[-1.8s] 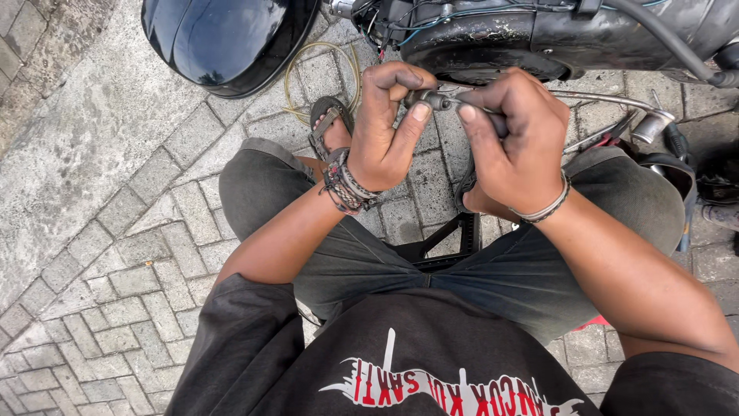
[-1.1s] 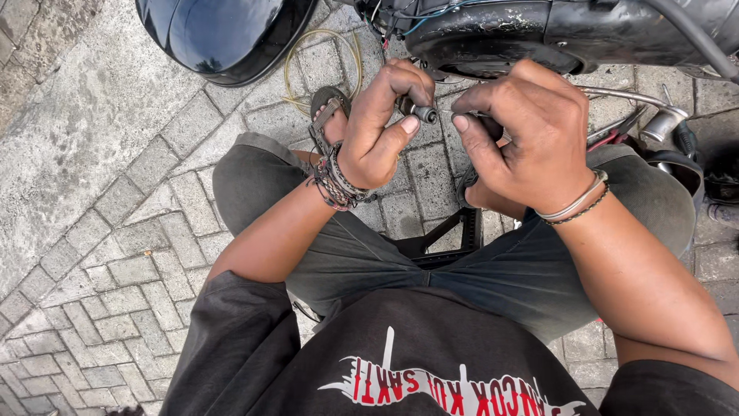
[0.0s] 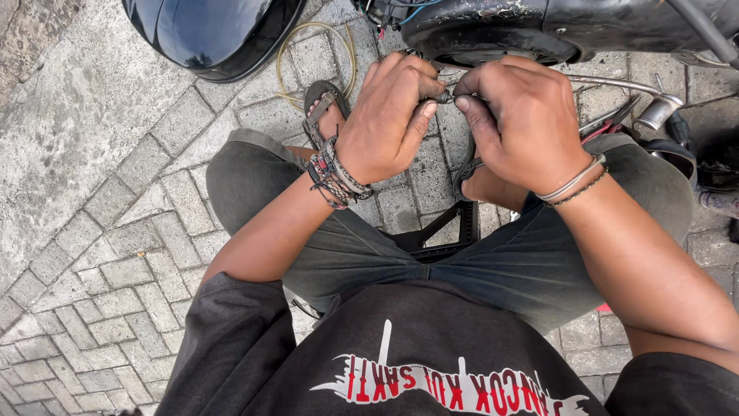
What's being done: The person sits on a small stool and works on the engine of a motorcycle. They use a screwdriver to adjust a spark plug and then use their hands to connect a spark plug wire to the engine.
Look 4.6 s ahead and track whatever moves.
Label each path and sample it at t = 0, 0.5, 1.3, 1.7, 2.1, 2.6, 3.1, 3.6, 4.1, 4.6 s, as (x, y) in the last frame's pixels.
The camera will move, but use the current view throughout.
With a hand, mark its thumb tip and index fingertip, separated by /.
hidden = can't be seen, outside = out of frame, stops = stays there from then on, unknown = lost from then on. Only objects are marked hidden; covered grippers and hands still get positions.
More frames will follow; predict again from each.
spark plug: (440, 97) (360, 38) (435, 92) (449, 105) (398, 53) (404, 63) (423, 63) (419, 58) (425, 53) (416, 48)
small dark-handled screwdriver: (477, 102) (500, 108) (498, 111) (498, 109) (505, 71) (485, 81) (488, 76) (488, 70) (492, 62) (484, 63)
left hand: (435, 108)/(436, 99) (365, 53)/(369, 37) (434, 102)/(453, 91) (443, 119)/(455, 100) (408, 76)/(420, 20) (426, 78)/(427, 50) (430, 81)/(445, 55) (426, 76)/(438, 45) (425, 68)/(439, 44) (420, 68)/(439, 40)
right hand: (464, 104)/(471, 102) (469, 112)/(480, 118) (470, 107)/(478, 110) (472, 118)/(478, 117) (477, 83)/(490, 90) (462, 74)/(469, 82) (463, 67)/(469, 75) (465, 61)/(463, 62) (467, 58)/(469, 56) (458, 60)/(453, 63)

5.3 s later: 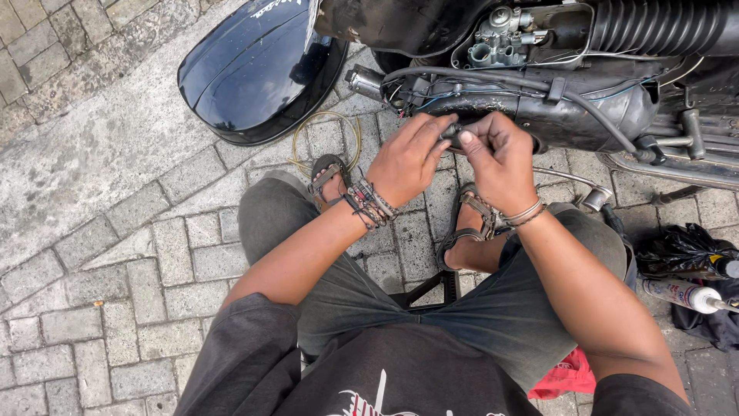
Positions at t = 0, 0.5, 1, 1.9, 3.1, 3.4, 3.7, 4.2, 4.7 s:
spark plug: (449, 132) (422, 119) (444, 131) (420, 124) (415, 131) (437, 139) (506, 132) outside (726, 139)
small dark-handled screwdriver: (486, 144) (484, 144) (481, 148) (452, 182) (458, 188) (532, 178) (610, 167) outside hidden
spark plug wire with black cap: (648, 150) (648, 150) (648, 150) (648, 150) (648, 150) (648, 150) (648, 150) (648, 150) (577, 188)
left hand: (446, 142)/(454, 122) (431, 132)/(435, 108) (442, 145)/(449, 125) (431, 135)/(426, 116) (434, 138)/(427, 124) (443, 141)/(443, 136) (497, 141)/(509, 128) (613, 211)/(655, 168) (571, 195)/(553, 195)
right hand: (468, 138)/(468, 143) (468, 141)/(466, 139) (467, 141)/(465, 142) (446, 184)/(445, 180) (435, 204)/(445, 199) (423, 193)/(429, 165) (504, 148)/(504, 158) outside/(709, 172) (716, 164)/(709, 151)

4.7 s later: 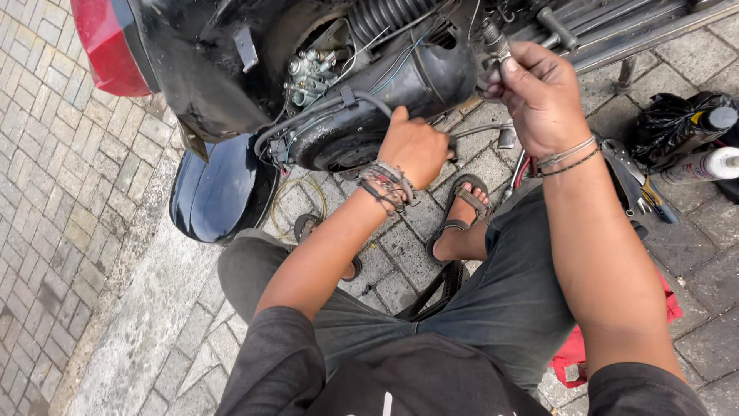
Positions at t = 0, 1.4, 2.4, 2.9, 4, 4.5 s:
spark plug: (498, 46) (474, 102) (477, 96) (450, 105) outside hidden
spark plug wire with black cap: (449, 146) (466, 146) (478, 125) (466, 124) (459, 1) outside
left hand: (446, 155)/(435, 163) (461, 175)/(447, 163) (478, 158)/(460, 146) (468, 154)/(458, 145) (446, 38)/(452, 33) outside
right hand: (504, 71)/(497, 62) (471, 88)/(472, 103) (480, 68)/(472, 93) (456, 71)/(440, 100) outside unknown

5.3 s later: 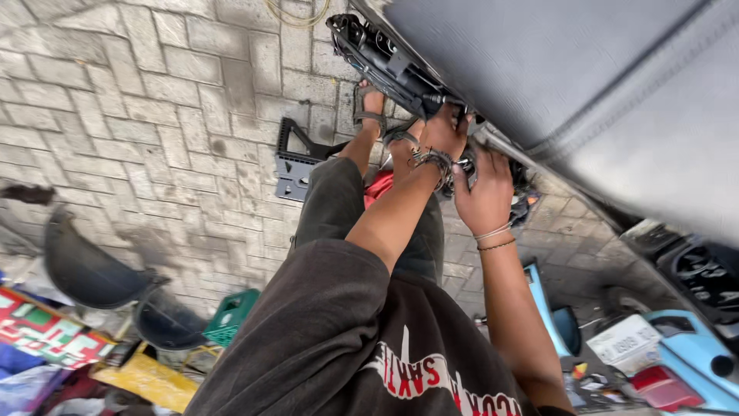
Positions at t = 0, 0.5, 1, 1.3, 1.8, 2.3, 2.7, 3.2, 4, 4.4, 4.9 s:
left hand: (477, 116)/(465, 112) (478, 129)/(476, 119) (481, 131)/(477, 124) (478, 132)/(475, 124) (476, 126)/(475, 117) (484, 128)/(481, 114) (480, 129)/(479, 117) stops
right hand: (465, 169)/(477, 148) (460, 177)/(465, 139) (471, 119)/(517, 121) (476, 115)/(531, 121) (446, 128)/(493, 147) (473, 165)/(485, 146) (481, 156)/(488, 135) (482, 153)/(490, 133) stops

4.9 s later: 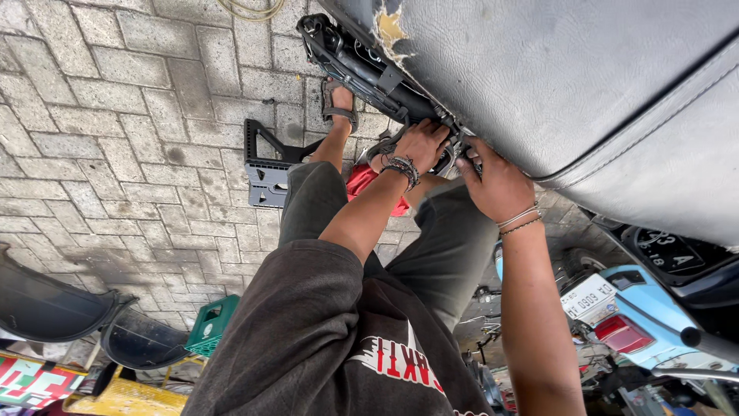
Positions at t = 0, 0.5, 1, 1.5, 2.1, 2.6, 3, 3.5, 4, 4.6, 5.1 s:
spark plug wire with black cap: (443, 127) (439, 126) (441, 126) (442, 161) (459, 165) (456, 176) (438, 184) hidden hidden hidden hidden
left hand: (456, 142)/(455, 128) (455, 140)/(454, 127) (455, 142)/(455, 129) (443, 170)/(444, 164) (477, 167)/(472, 162) (467, 181)/(469, 181) (444, 182)/(446, 183) (453, 173)/(452, 151) (423, 169)/(439, 138) (425, 168)/(422, 152) (421, 159)/(434, 146)
right hand: (463, 169)/(469, 147) (459, 167)/(465, 144) (462, 165)/(465, 144) (458, 165)/(452, 150) (449, 182)/(440, 193) (458, 195)/(451, 207) (470, 192)/(459, 204) (506, 156)/(511, 137) (441, 131)/(445, 125) (471, 133)/(471, 136) (450, 143)/(446, 149)

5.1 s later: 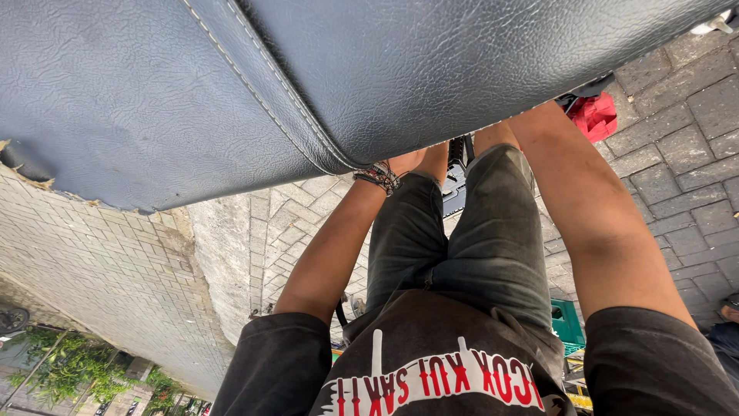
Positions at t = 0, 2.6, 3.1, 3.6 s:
left hand: (439, 130)/(441, 103) (371, 103)/(387, 82) (400, 108)/(396, 94) (421, 106)/(427, 82)
right hand: (508, 49)/(518, 53) (496, 108)/(507, 43) (517, 47)/(497, 34) (465, 48)/(465, 71)

